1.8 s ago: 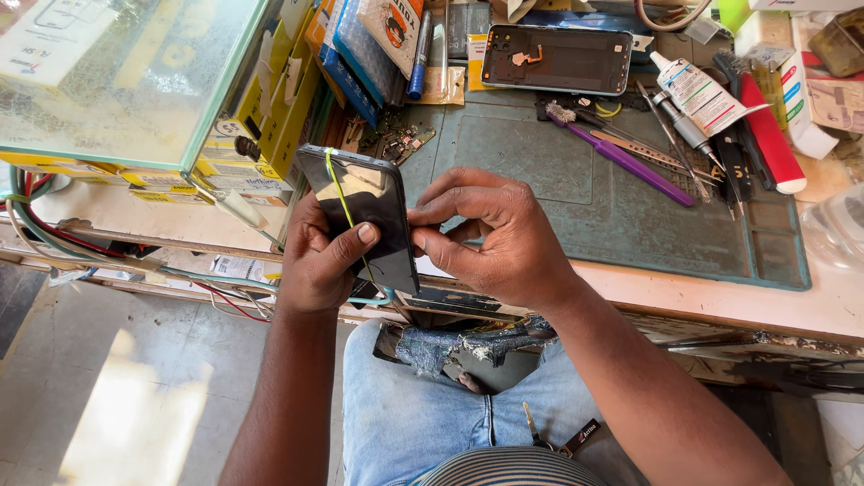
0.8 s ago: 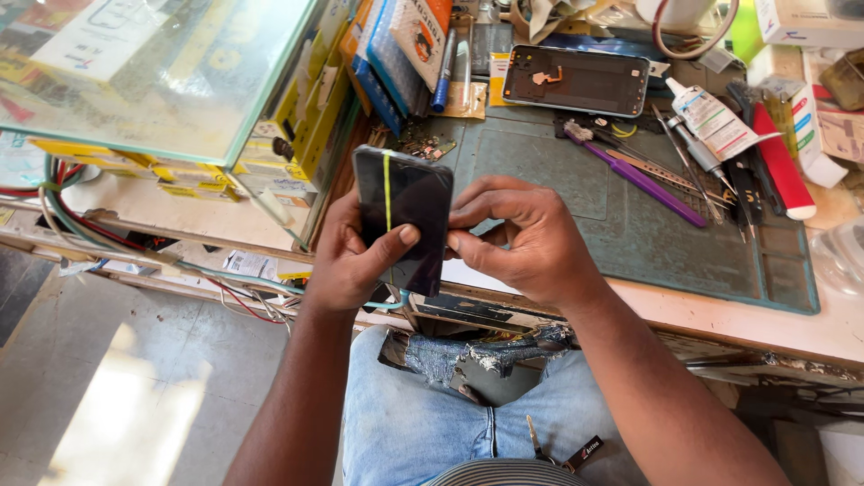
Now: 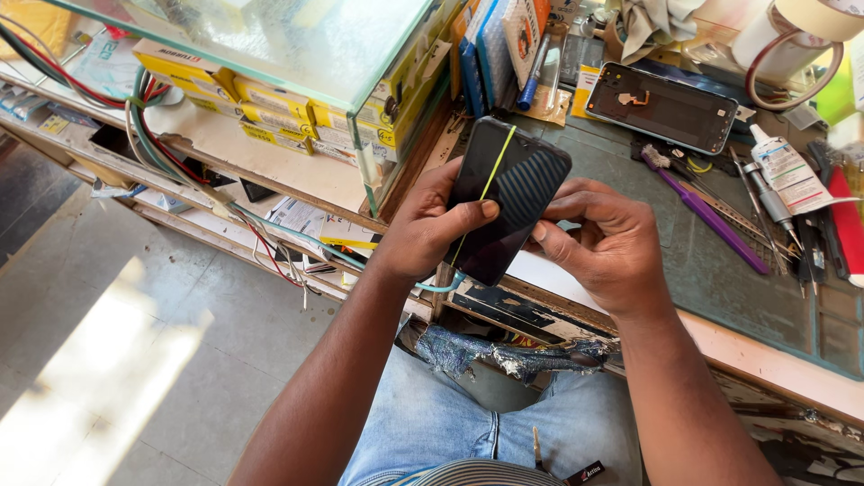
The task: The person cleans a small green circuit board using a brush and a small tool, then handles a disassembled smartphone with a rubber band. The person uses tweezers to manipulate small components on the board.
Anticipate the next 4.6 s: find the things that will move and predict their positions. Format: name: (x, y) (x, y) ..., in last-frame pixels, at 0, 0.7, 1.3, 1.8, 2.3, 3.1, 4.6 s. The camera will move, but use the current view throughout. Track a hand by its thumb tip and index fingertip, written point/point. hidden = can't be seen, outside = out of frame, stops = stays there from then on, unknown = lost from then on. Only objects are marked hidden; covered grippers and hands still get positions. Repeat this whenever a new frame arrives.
left hand: (492, 208)/(507, 169) (499, 214)/(505, 173) (499, 214)/(510, 174) (498, 213)/(509, 172) (497, 212)/(502, 154) (497, 210)/(503, 152) (471, 202)/(499, 150)

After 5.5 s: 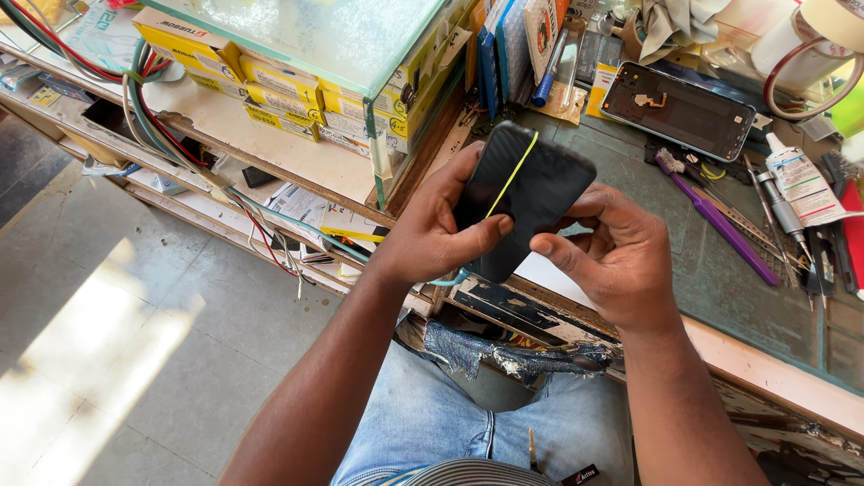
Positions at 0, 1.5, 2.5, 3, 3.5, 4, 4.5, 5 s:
small green circuit board: hidden (520, 144) (520, 144) (520, 144) (520, 144) (523, 147) (520, 158) (606, 199)
light blue charging cable: (444, 282) (299, 213) (313, 216) stops
left hand: (506, 224)/(514, 155) (381, 225)/(381, 210) (411, 284)/(405, 282) (537, 201)/(514, 188) (529, 163)/(502, 155) (519, 163)/(498, 151) (515, 169)/(504, 157) (598, 206)/(588, 190)
right hand: (541, 243)/(548, 217) (520, 238)/(529, 235) (514, 245)/(520, 242) (666, 189)/(682, 171) (716, 174)/(732, 170) (765, 155)/(780, 153) (718, 177)/(733, 170) (735, 184)/(746, 176)

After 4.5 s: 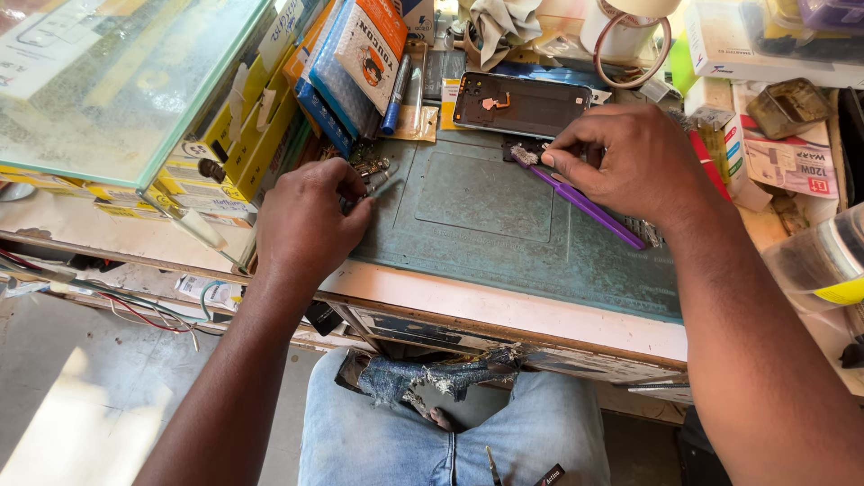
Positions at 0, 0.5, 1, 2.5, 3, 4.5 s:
small green circuit board: (382, 185) (463, 205) (506, 229) (467, 216) (470, 210) (466, 216)
purple toothbrush: (581, 200) (581, 200) (581, 200) (521, 200) (535, 182) (527, 189)
left hand: (368, 201)/(354, 192) (440, 219)/(428, 206) (477, 229)/(479, 216) (458, 226)/(441, 231) (459, 228)/(446, 232) (460, 228)/(448, 228)
right hand: (551, 160)/(564, 150) (568, 162)/(579, 151) (566, 209)/(585, 187) (536, 208)/(501, 199) (539, 196)/(510, 185) (529, 198)/(516, 189)

